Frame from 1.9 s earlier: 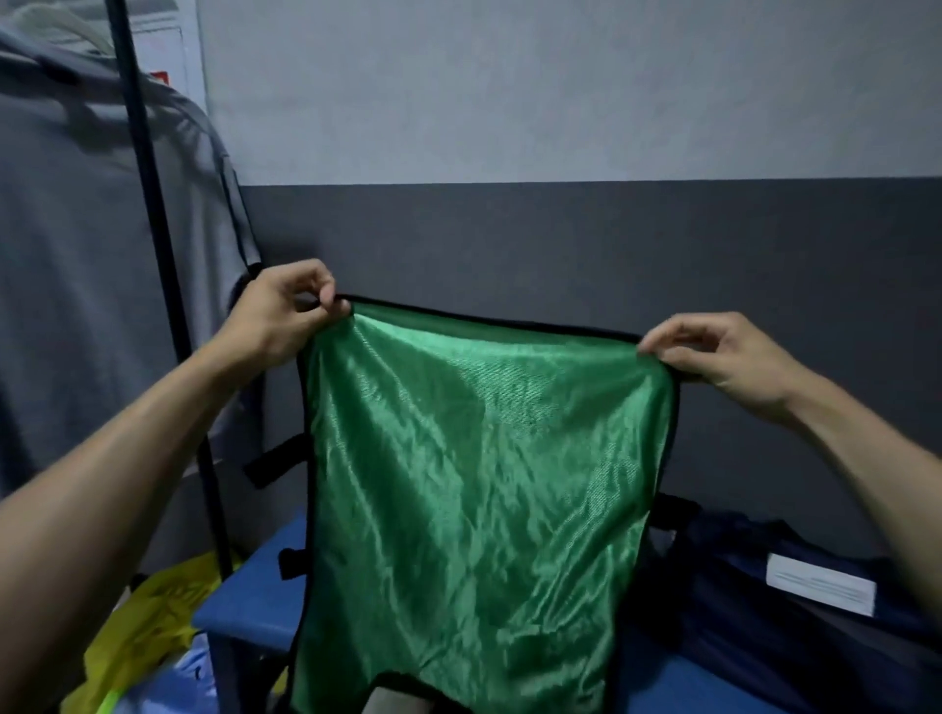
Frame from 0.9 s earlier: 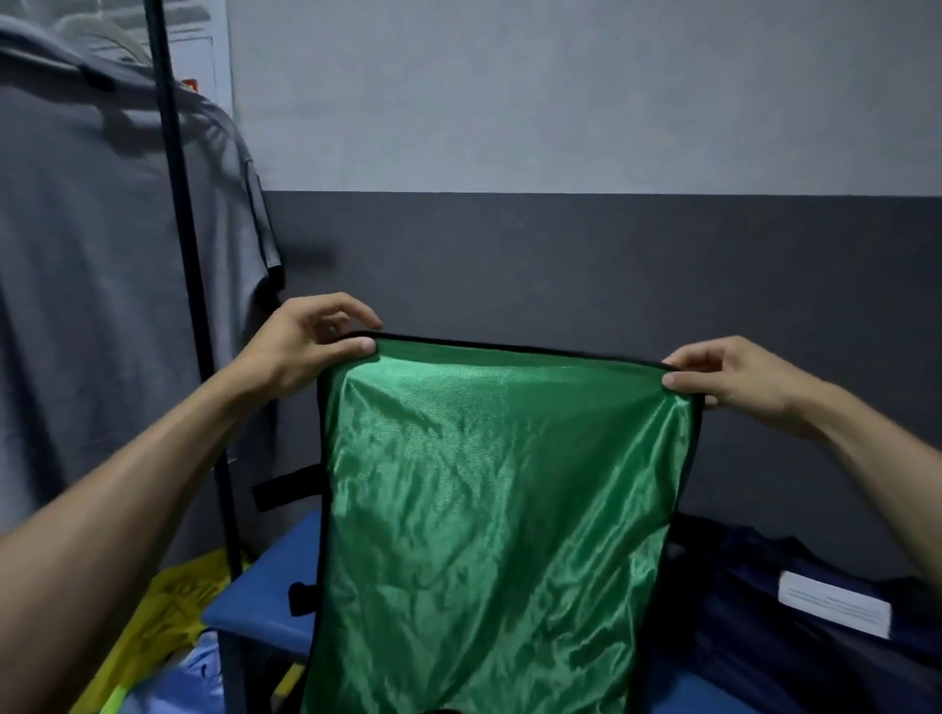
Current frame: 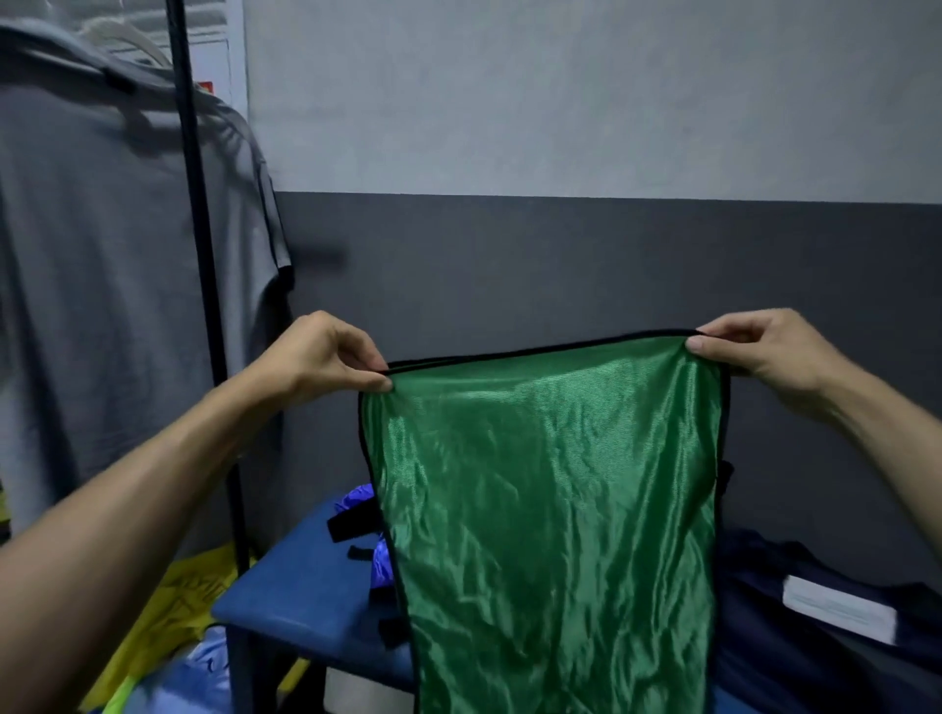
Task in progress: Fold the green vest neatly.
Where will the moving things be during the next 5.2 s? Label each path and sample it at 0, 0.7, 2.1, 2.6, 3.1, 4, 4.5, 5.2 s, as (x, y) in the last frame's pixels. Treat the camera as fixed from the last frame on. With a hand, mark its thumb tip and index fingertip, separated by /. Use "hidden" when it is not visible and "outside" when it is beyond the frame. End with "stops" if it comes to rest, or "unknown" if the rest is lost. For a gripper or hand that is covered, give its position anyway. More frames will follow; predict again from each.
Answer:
green satin vest with black trim: (552, 530) (533, 538) (536, 579) (492, 592) (497, 595) (504, 599) (501, 604) (493, 602)
left hand: (389, 389)/(380, 377) (378, 368)/(369, 360) (513, 398)/(514, 404) (512, 402)/(513, 410) (501, 405)/(507, 399) (525, 423)/(541, 382) (533, 407)/(529, 377) (525, 412)/(521, 365)
right hand: (692, 348)/(688, 342) (699, 386)/(701, 379) (538, 386)/(553, 395) (523, 408)/(524, 400) (516, 408)/(511, 383) (537, 408)/(551, 414) (530, 389)/(525, 411) (520, 385)/(535, 379)

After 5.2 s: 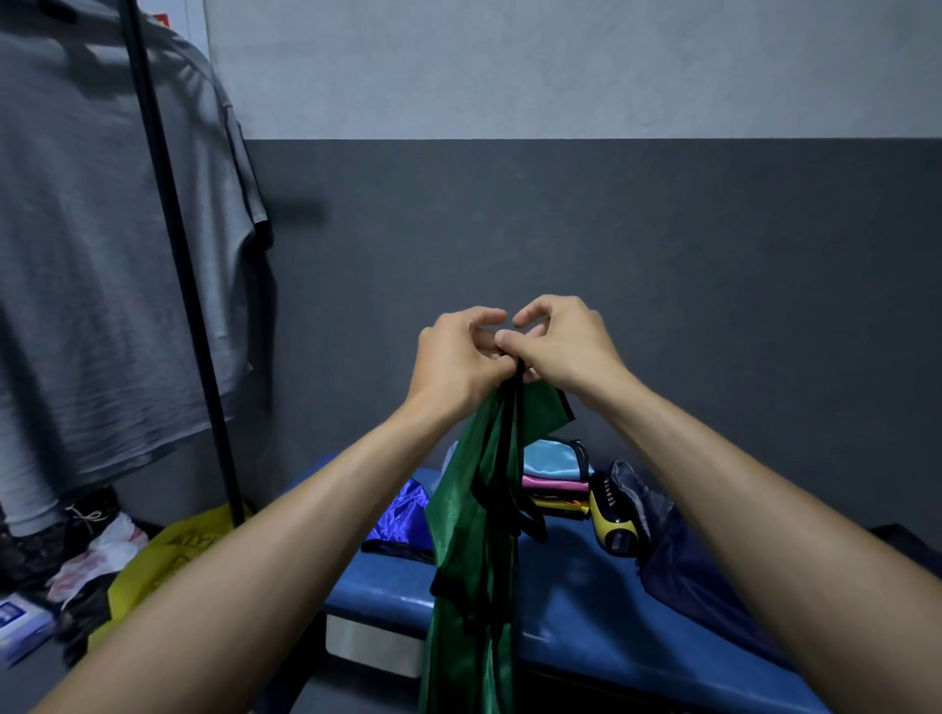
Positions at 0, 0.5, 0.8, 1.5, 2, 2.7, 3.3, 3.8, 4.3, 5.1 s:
green satin vest with black trim: (474, 548) (494, 540) (519, 534) (564, 513) (512, 507) (559, 520) (520, 535) (460, 532) (433, 514) (417, 515)
left hand: (506, 361)/(502, 314) (508, 374)/(512, 328) (490, 380)/(492, 337) (517, 419)/(478, 425) (482, 318)/(437, 325) (459, 365)/(450, 359) (530, 356)/(517, 374) (538, 331)/(518, 326) (508, 317)/(488, 311) (482, 322)/(460, 316)
right hand: (501, 334)/(516, 328) (534, 349)/(523, 327) (555, 358)/(539, 324) (594, 327)/(577, 304) (609, 349)/(600, 313) (600, 348)/(606, 321) (538, 364)/(540, 333) (542, 437)/(525, 413) (485, 506)/(516, 509) (479, 480)/(501, 492)

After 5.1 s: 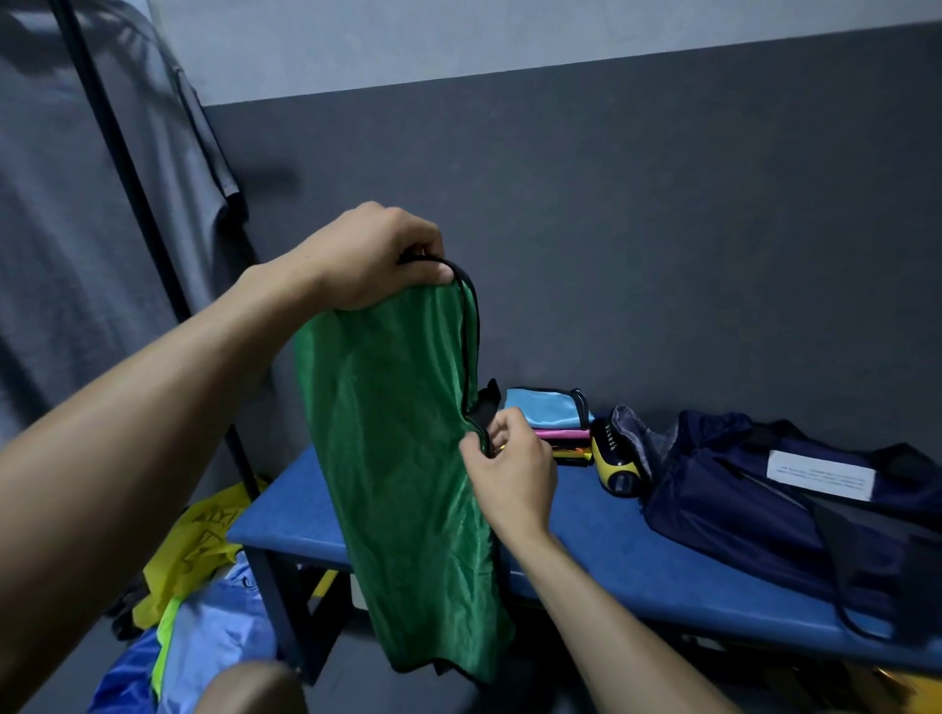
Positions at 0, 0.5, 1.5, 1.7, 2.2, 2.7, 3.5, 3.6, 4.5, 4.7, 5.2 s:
green satin vest with black trim: (408, 471) (407, 473) (408, 481) (415, 479) (477, 494) (532, 513) (463, 526) (461, 524) (456, 523) (454, 514) (431, 511)
left hand: (453, 270)/(432, 267) (440, 270)/(419, 269) (416, 261)/(403, 274) (418, 264)/(400, 276) (394, 319)/(392, 337) (416, 417)/(422, 414) (343, 468)/(340, 463) (348, 472)/(346, 458) (345, 459)/(345, 456) (365, 441)/(362, 427) (576, 546)/(559, 511)
right hand: (469, 433)/(492, 443) (481, 452)/(485, 476) (483, 448)/(483, 476) (480, 457)/(515, 489) (555, 472)/(544, 473) (612, 472)/(585, 447) (482, 462)/(472, 458) (477, 465)/(469, 460) (469, 465)/(468, 454) (526, 457)/(524, 446) (602, 509)/(611, 494)

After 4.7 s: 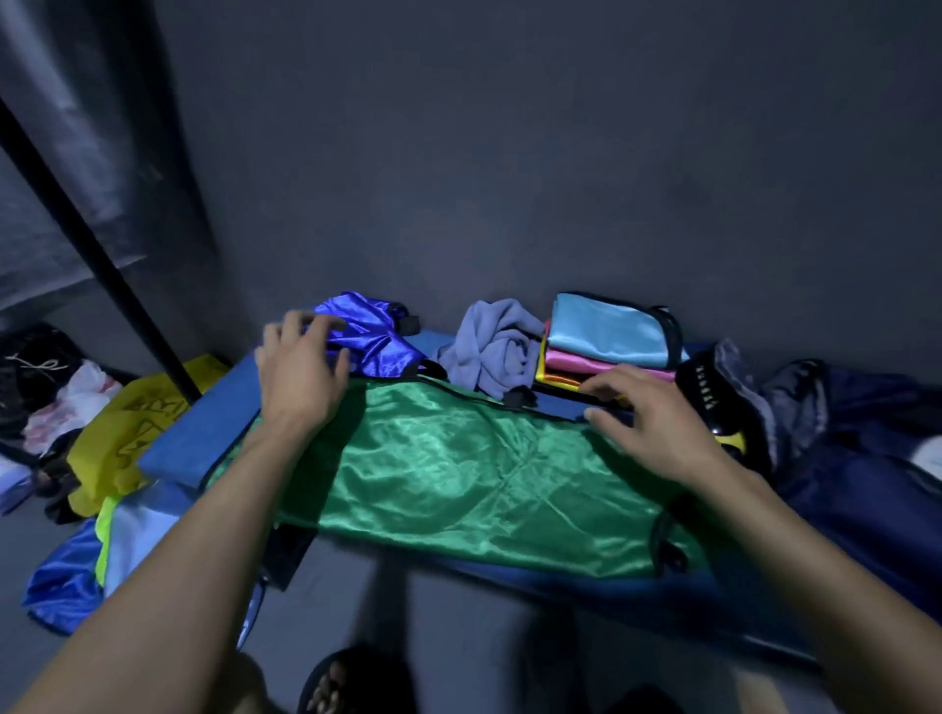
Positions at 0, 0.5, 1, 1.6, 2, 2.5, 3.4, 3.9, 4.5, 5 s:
green satin vest with black trim: (471, 478) (437, 468) (444, 476) (462, 483) (475, 490) (475, 489) (487, 496) (503, 496) (510, 504) (512, 504)
left hand: (344, 353)/(339, 331) (671, 584)/(639, 512) (638, 549)/(619, 539) (605, 494)/(585, 498) (627, 528)/(612, 500) (528, 434)/(539, 419) (527, 408)/(511, 410) (661, 445)/(669, 428) (705, 481)/(707, 446) (699, 443)/(705, 437)
right hand: (588, 411)/(585, 393) (692, 503)/(699, 474) (697, 522)/(718, 519) (782, 465)/(762, 447) (773, 457)/(766, 454) (779, 496)/(760, 443) (793, 465)/(796, 431) (795, 450)/(811, 414) (819, 471)/(834, 428) (804, 470)/(834, 408)

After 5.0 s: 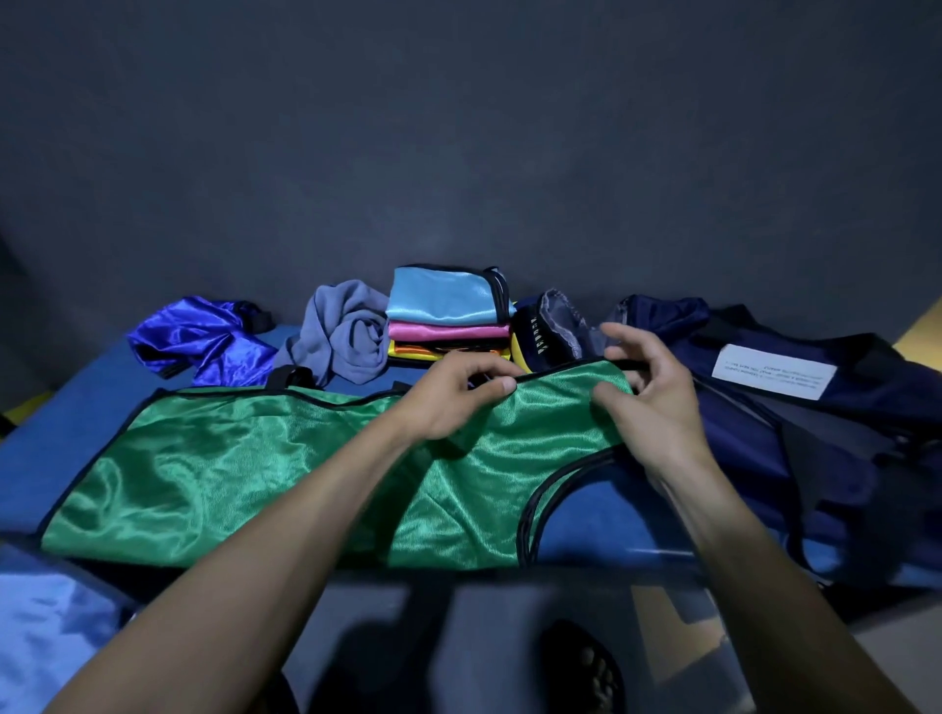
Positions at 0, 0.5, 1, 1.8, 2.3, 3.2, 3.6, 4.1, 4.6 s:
green satin vest with black trim: (339, 471) (337, 474) (338, 474) (350, 477) (349, 479) (351, 481) (367, 491) (361, 487) (361, 484)
left hand: (513, 382)/(522, 376) (529, 379)/(515, 402) (550, 365)/(554, 382) (554, 520)/(517, 496) (529, 511)/(507, 513) (552, 523)/(519, 529) (351, 433)/(350, 427) (250, 399)/(249, 398) (256, 386)/(247, 397)
right hand: (591, 387)/(601, 328) (584, 374)/(607, 322) (573, 361)/(599, 343) (594, 352)/(606, 378) (597, 359)/(610, 380) (598, 358)/(611, 378) (596, 355)/(610, 380) (597, 361)/(614, 388) (601, 360)/(615, 390)

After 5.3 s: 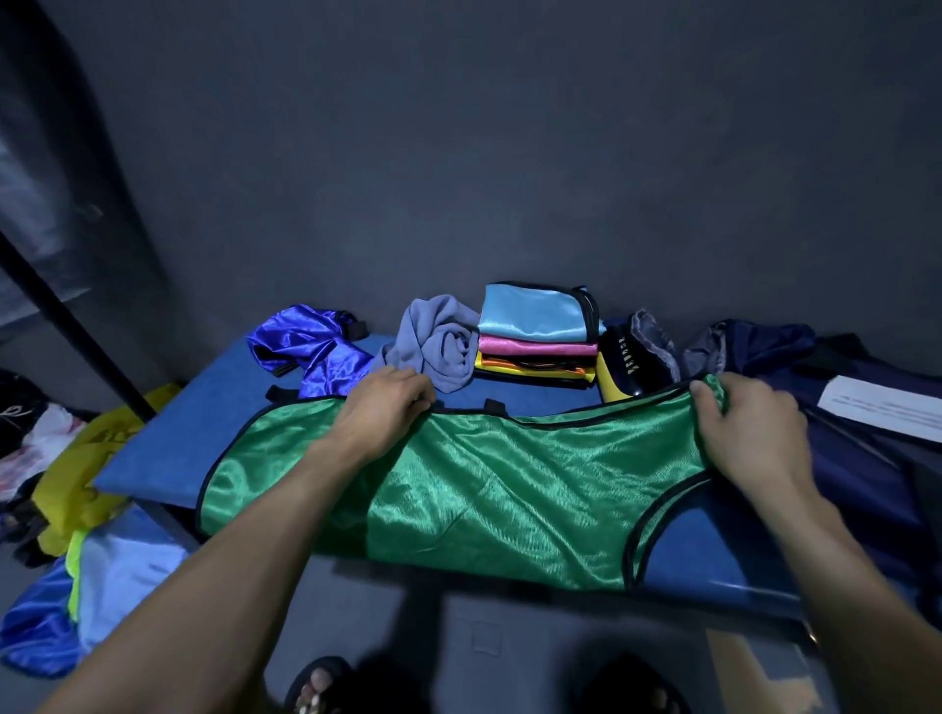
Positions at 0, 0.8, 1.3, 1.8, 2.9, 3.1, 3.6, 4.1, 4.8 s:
green satin vest with black trim: (453, 489) (459, 489) (462, 487) (459, 488) (462, 489) (463, 488) (462, 487) (472, 489) (488, 489)
left hand: (420, 401)/(420, 402) (514, 409)/(482, 428) (517, 415)/(501, 405) (494, 425)/(488, 367) (507, 421)/(500, 375) (505, 410)/(502, 393) (557, 427)/(546, 413) (544, 412)/(546, 407) (453, 444)/(446, 409)
right hand: (701, 383)/(714, 406) (698, 374)/(719, 408) (699, 374)/(719, 412) (698, 376)/(714, 406) (701, 374)/(717, 406) (704, 375)/(718, 403) (709, 370)/(732, 415) (707, 370)/(730, 417) (680, 334)/(695, 375)

